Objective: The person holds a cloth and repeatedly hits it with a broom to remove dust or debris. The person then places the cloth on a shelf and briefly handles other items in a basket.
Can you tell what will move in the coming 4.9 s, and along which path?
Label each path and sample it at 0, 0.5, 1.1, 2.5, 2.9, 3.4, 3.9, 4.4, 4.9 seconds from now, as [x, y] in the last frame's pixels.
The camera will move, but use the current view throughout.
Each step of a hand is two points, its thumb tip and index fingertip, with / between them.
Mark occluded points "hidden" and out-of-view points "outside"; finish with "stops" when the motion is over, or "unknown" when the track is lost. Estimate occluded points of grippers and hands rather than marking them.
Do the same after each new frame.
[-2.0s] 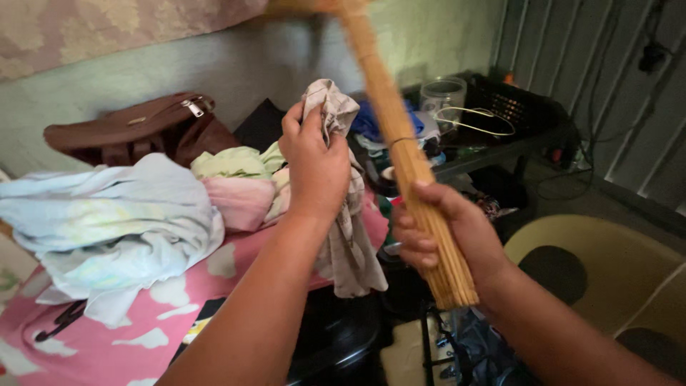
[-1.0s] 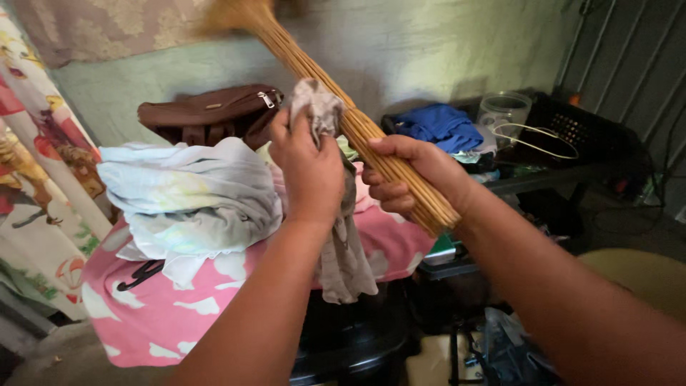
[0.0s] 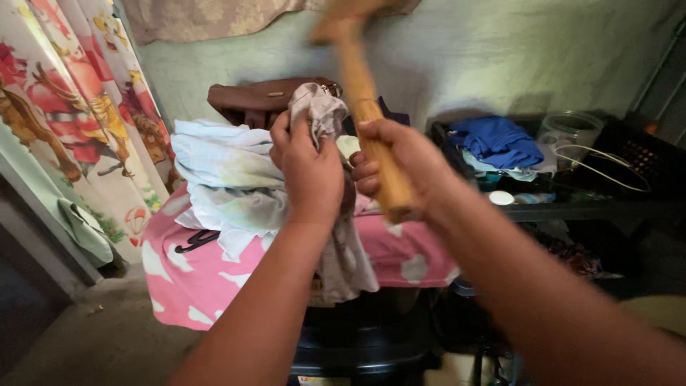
straw broom: [361, 91] [359, 96] [479, 73] outside outside hidden outside outside [631, 105]
beige printed cloth: [339, 193] [323, 186] [379, 179] [640, 256] [671, 287] outside outside [588, 207] [530, 196]
left hand: [326, 137]/[308, 105] [310, 138]/[293, 105] [373, 132]/[361, 97] [647, 186]/[652, 126] outside outside outside [635, 160]/[664, 106] [558, 143]/[567, 106]
right hand: [361, 123]/[354, 141] [354, 138]/[351, 152] [467, 167]/[516, 82] outside unknown

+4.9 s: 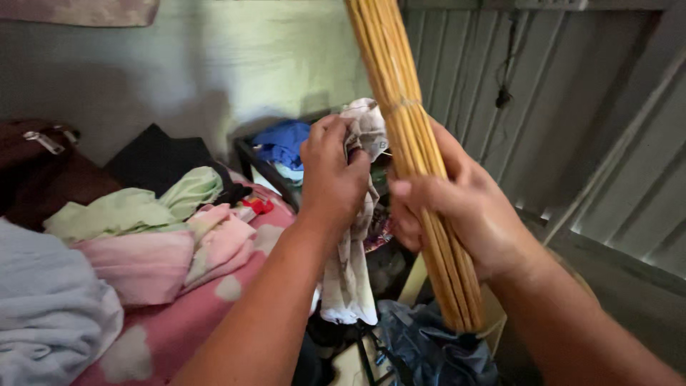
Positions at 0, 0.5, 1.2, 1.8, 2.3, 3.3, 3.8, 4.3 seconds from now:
straw broom: [405, 118] [332, 85] [241, 86] [255, 81] [259, 84] [450, 107] [480, 108] [511, 110]
beige printed cloth: [356, 209] [304, 206] [281, 241] [260, 210] [266, 215] [345, 226] [361, 239] [378, 242]
left hand: [358, 156]/[352, 121] [297, 147]/[290, 121] [279, 145]/[268, 124] [249, 152]/[239, 127] [265, 154]/[253, 131] [344, 167]/[339, 139] [363, 179]/[360, 150] [379, 175]/[367, 147]
right hand: [402, 191]/[397, 123] [314, 128]/[336, 57] [225, 122]/[245, 48] [242, 113]/[250, 56] [233, 103]/[251, 57] [422, 63]/[420, 62] [460, 104]/[453, 59] [483, 151]/[504, 80]

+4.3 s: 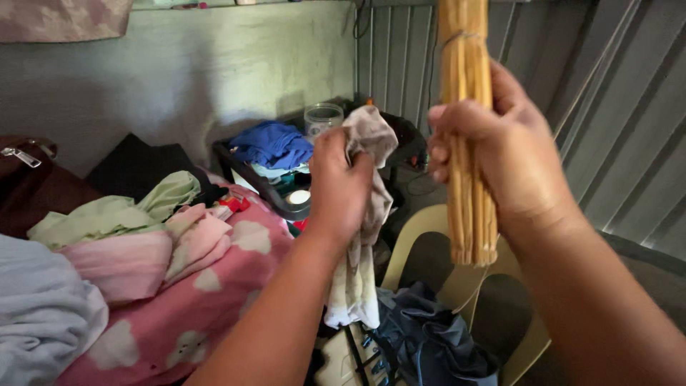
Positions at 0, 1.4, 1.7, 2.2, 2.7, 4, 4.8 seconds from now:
straw broom: [466, 86] [376, 126] [407, 163] [465, 205] [507, 250] [553, 288] [524, 309]
beige printed cloth: [364, 214] [354, 207] [374, 211] [389, 228] [405, 259] [444, 311] [447, 358]
left hand: [362, 153]/[349, 129] [379, 133]/[363, 126] [358, 151]/[355, 155] [369, 167]/[370, 175] [381, 191]/[382, 197] [415, 224]/[411, 229] [408, 245]/[416, 268]
right hand: [444, 121]/[461, 62] [369, 179]/[380, 147] [406, 225]/[417, 201] [471, 274]/[478, 267] [517, 319]/[523, 326] outside/[572, 367] outside/[540, 356]

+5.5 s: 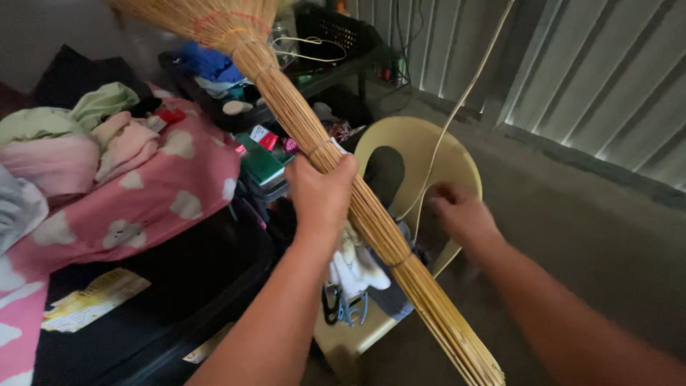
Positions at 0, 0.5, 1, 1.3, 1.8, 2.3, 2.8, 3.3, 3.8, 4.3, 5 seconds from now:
straw broom: [327, 159] [362, 144] [380, 141] [387, 137] [413, 132] [356, 135] [273, 142] [268, 132] [362, 132] [586, 188] [652, 215]
beige printed cloth: [354, 257] [392, 234] [400, 233] [408, 227] [421, 232] [369, 231] [265, 204] [250, 169] [352, 163] [487, 198] [506, 210]
beige plastic chair: [402, 220] [403, 215] [407, 214] [441, 219] [513, 247] [469, 248] stops
left hand: [349, 158]/[326, 154] [386, 146]/[354, 143] [401, 144]/[368, 144] [406, 142]/[376, 139] [433, 140]/[399, 137] [361, 123]/[336, 129] [235, 141]/[236, 143] [232, 123]/[231, 122] [363, 138]/[347, 117] [510, 174]/[504, 145] [525, 189]/[521, 162]
right hand: [436, 200]/[437, 192] [447, 185]/[458, 163] [477, 191]/[489, 188] [512, 202]/[524, 201] [613, 282]/[619, 268] [385, 168]/[374, 182] [282, 182]/[293, 184] [291, 174]/[304, 172] [400, 199]/[415, 184] [566, 292]/[615, 283] [591, 304]/[636, 305]

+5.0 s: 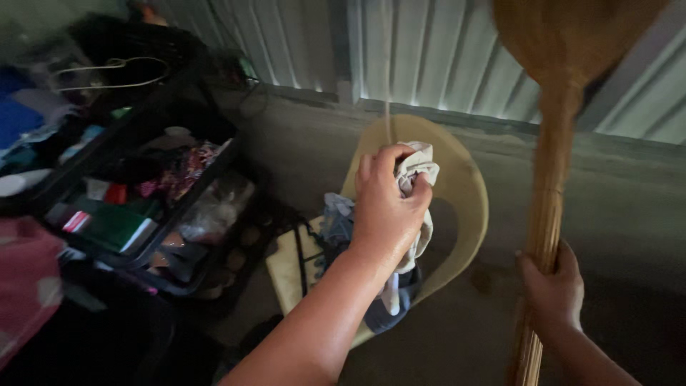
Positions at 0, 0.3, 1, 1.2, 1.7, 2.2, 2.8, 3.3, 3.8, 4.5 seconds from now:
straw broom: [550, 177] [520, 185] [442, 260] [442, 260] [442, 260] hidden hidden hidden hidden hidden
beige printed cloth: [414, 209] [407, 208] [416, 209] [417, 202] [345, 165] [180, 158] [49, 153] [16, 140] [73, 94] [88, 90]
left hand: [424, 179]/[411, 151] [417, 178]/[402, 150] [426, 177]/[413, 150] [419, 170]/[414, 145] [340, 150]/[334, 128] [173, 173]/[179, 146] [14, 195]/[10, 174] outside outside outside/[8, 158]
right hand: [519, 257]/[554, 241] [510, 260]/[538, 239] [503, 189]/[516, 161] [470, 184]/[481, 143] [366, 189]/[340, 202] [196, 151]/[168, 151] [84, 143]/[61, 134] [52, 112]/[28, 108] [56, 52]/[40, 57] [78, 57]/[62, 61]

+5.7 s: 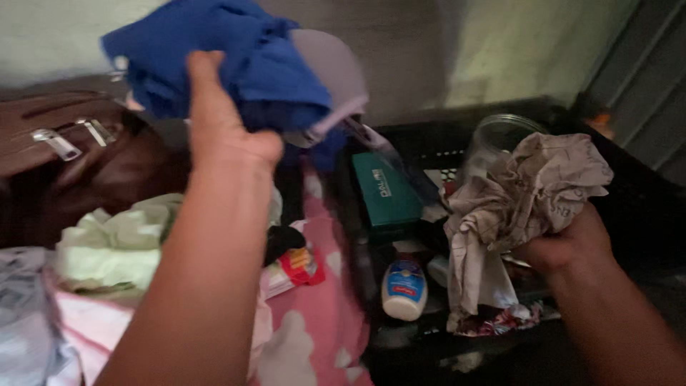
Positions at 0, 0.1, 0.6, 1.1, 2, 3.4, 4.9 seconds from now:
beige printed cloth: [514, 209] [508, 207] [474, 209] [530, 198] [593, 326] [553, 214] [630, 192]
bundle of clothes with blue garment: [230, 75] [190, 75] [223, 172] [231, 176] stops
black clothes hanger: [394, 166] [376, 175] [367, 196] [367, 196] [412, 172] [420, 166] [270, 140]
left hand: [196, 50]/[227, 45] [154, 44]/[181, 40] [224, 162]/[191, 186] [379, 166]/[369, 145] [383, 188]/[392, 170] [403, 202]/[418, 192] [420, 165]/[387, 109]
right hand: [556, 168]/[522, 155] [549, 174]/[516, 160] [502, 174]/[475, 164] [576, 156]/[540, 155] [578, 241]/[562, 254] [544, 155]/[525, 167] [616, 154]/[619, 151]

